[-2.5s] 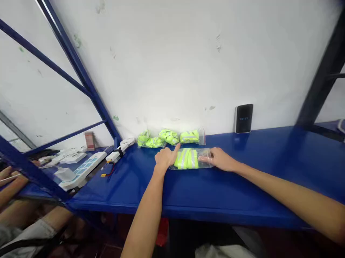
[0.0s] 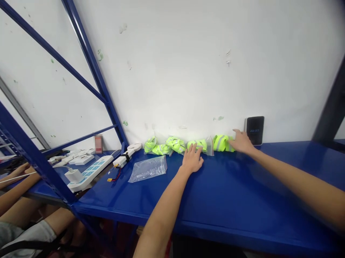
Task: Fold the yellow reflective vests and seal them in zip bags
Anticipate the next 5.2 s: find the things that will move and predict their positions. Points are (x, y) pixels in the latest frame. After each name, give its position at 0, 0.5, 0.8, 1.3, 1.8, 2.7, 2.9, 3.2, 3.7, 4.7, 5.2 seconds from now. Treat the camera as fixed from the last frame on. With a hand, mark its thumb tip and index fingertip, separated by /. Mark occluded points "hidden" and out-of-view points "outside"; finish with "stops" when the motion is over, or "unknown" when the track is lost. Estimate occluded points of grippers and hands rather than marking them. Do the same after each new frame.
yellow reflective vest: (198, 145) (198, 147) (197, 147) (199, 151) (199, 151) (200, 152) (200, 152) (201, 153) (198, 155) (198, 159) (203, 157)
clear zip bag: (201, 145) (201, 148) (201, 150) (201, 154) (203, 156) (202, 156) (202, 156) (204, 155) (201, 157) (200, 161) (203, 160)
left hand: (201, 159)/(203, 149) (200, 159)/(201, 146) (201, 157)/(201, 148) (206, 158)/(205, 158) (202, 154)/(202, 161) (207, 159)/(208, 161) (207, 159)/(208, 161) (208, 157)/(209, 160) (187, 147)/(190, 147) (185, 148)/(188, 150) (189, 146)/(188, 146)

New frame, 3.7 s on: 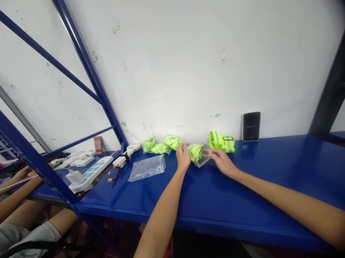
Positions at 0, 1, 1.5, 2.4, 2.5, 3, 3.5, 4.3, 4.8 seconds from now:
yellow reflective vest: (195, 152) (196, 156) (200, 154) (199, 143) (192, 146) (199, 140) stops
yellow reflective vest: (172, 142) (172, 142) (172, 142) (172, 142) (172, 142) (172, 142) (174, 143) (181, 166) (192, 157)
clear zip bag: (198, 154) (198, 158) (200, 157) (148, 164) (145, 165) (148, 167) (144, 168) (141, 166) (141, 166)
clear zip bag: (173, 142) (173, 142) (173, 142) (173, 142) (173, 142) (173, 142) (174, 144) (185, 162) (196, 158)
left hand: (185, 145)/(188, 145) (184, 145)/(186, 147) (187, 144)/(186, 144) (129, 156)/(126, 154) (131, 157)/(127, 154) (157, 167)/(155, 160) (154, 165)/(153, 162) (183, 172)/(183, 149) (190, 159)/(193, 147)
right hand: (208, 154)/(212, 159) (203, 161)/(207, 167) (203, 160)/(206, 161) (201, 136)/(201, 137) (200, 137)/(202, 135) (181, 151)/(175, 147) (183, 152)/(184, 150) (194, 150)/(194, 152) (202, 161)/(204, 167)

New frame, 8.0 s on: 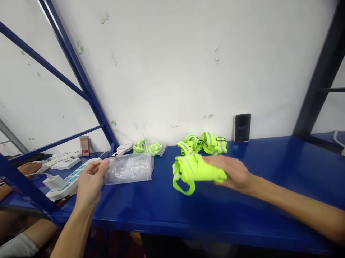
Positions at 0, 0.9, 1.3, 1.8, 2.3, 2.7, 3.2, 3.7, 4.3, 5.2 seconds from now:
yellow reflective vest: (195, 171) (181, 147) (185, 142) stops
yellow reflective vest: (141, 146) (144, 140) (145, 138) (186, 159) (186, 159) (190, 160) (189, 163) (189, 167) (184, 170) (175, 152)
clear zip bag: (141, 145) (144, 140) (145, 137) (188, 163) (190, 162) (192, 162) (192, 164) (193, 169) (187, 172) (83, 156)
right hand: (210, 179)/(201, 162) (183, 152)/(177, 148) (199, 158)/(195, 161) (196, 162)/(199, 169) (199, 164)/(200, 172) (198, 164)/(204, 169) (203, 164)/(196, 159) (197, 180)/(196, 161) (190, 185)/(193, 174) (187, 159)/(189, 143)

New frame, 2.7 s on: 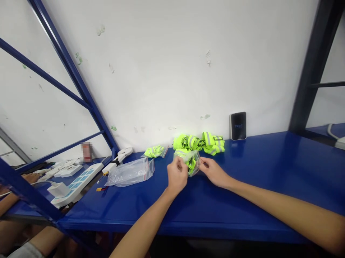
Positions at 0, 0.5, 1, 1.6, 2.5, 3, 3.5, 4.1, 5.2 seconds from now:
yellow reflective vest: (188, 161) (188, 164) (188, 168) (183, 172) (172, 154) (186, 139) (183, 140) (187, 137) (187, 137)
yellow reflective vest: (155, 151) (155, 151) (155, 151) (155, 151) (155, 151) (155, 151) (155, 151) (151, 155) (184, 166)
clear zip bag: (190, 163) (191, 165) (192, 169) (185, 173) (85, 163) (130, 175) (133, 183) (133, 176) (133, 172)
clear zip bag: (156, 151) (156, 151) (156, 151) (156, 151) (156, 151) (156, 151) (156, 151) (151, 156) (188, 168)
left hand: (183, 163)/(184, 169) (174, 158)/(171, 155) (177, 159)/(179, 162) (166, 159)/(168, 163) (48, 179)/(58, 186) (111, 166)/(104, 167) (142, 175)/(143, 176) (143, 167)/(141, 165) (173, 158)/(170, 161)
right hand: (196, 164)/(202, 169) (201, 165)/(195, 160) (196, 180)/(194, 162) (190, 186)/(192, 175) (184, 160)/(185, 145) (195, 142)/(190, 130) (181, 142)/(175, 136) (155, 151)/(156, 153) (199, 165)/(201, 172)

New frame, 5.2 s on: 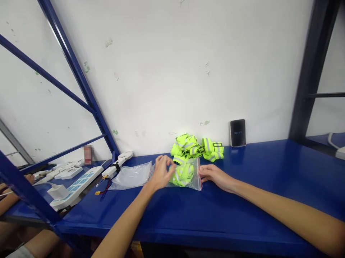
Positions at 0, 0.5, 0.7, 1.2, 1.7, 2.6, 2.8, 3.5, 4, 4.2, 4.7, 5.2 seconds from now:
yellow reflective vest: (182, 172) (184, 169) (182, 171) (179, 174) (183, 175) (184, 183) (184, 183) (228, 189) (233, 179) (216, 176) (205, 169) (198, 170)
clear zip bag: (185, 173) (189, 171) (187, 173) (185, 175) (187, 175) (188, 182) (187, 183) (191, 185) (140, 168) stops
left hand: (171, 163)/(169, 166) (194, 178)/(189, 180) (195, 177)/(190, 178) (189, 167)/(190, 173) (181, 162)/(178, 167) (183, 164)/(183, 173) (185, 165)/(182, 175) (182, 174)/(181, 178) (139, 154)/(138, 154) (154, 152)/(156, 150) (195, 171)/(192, 154) (186, 157)/(188, 162)
right hand: (196, 171)/(199, 178) (197, 163)/(198, 171) (195, 169)/(196, 176) (196, 165)/(197, 174) (199, 173)/(194, 168) (196, 191)/(192, 178) (194, 195)/(191, 180) (242, 190)/(232, 176) (242, 169)/(238, 165) (222, 169)/(223, 167) (208, 157)/(205, 161) (213, 167)/(206, 151)

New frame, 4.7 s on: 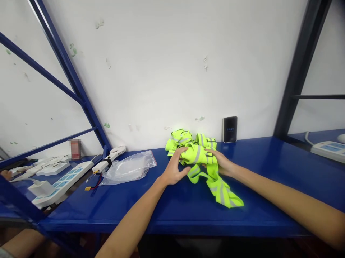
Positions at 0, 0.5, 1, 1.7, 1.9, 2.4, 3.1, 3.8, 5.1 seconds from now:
yellow reflective vest: (202, 161) (195, 162) (196, 167) (200, 175) (202, 181) (206, 180) (205, 182) (212, 172) (200, 185)
left hand: (190, 165)/(188, 148) (182, 151)/(184, 156) (179, 154)/(180, 156) (183, 151)/(184, 149) (186, 153)/(190, 152) (192, 161)/(197, 156) (188, 157)/(188, 156) (197, 154)/(196, 144) (191, 159)/(183, 166)
right hand: (203, 151)/(199, 155) (207, 161)/(201, 145) (205, 152)/(199, 151) (202, 166)/(202, 142) (203, 165)/(198, 149) (203, 155)/(200, 148) (204, 153)/(202, 149) (213, 138)/(206, 137) (199, 155)/(193, 154)

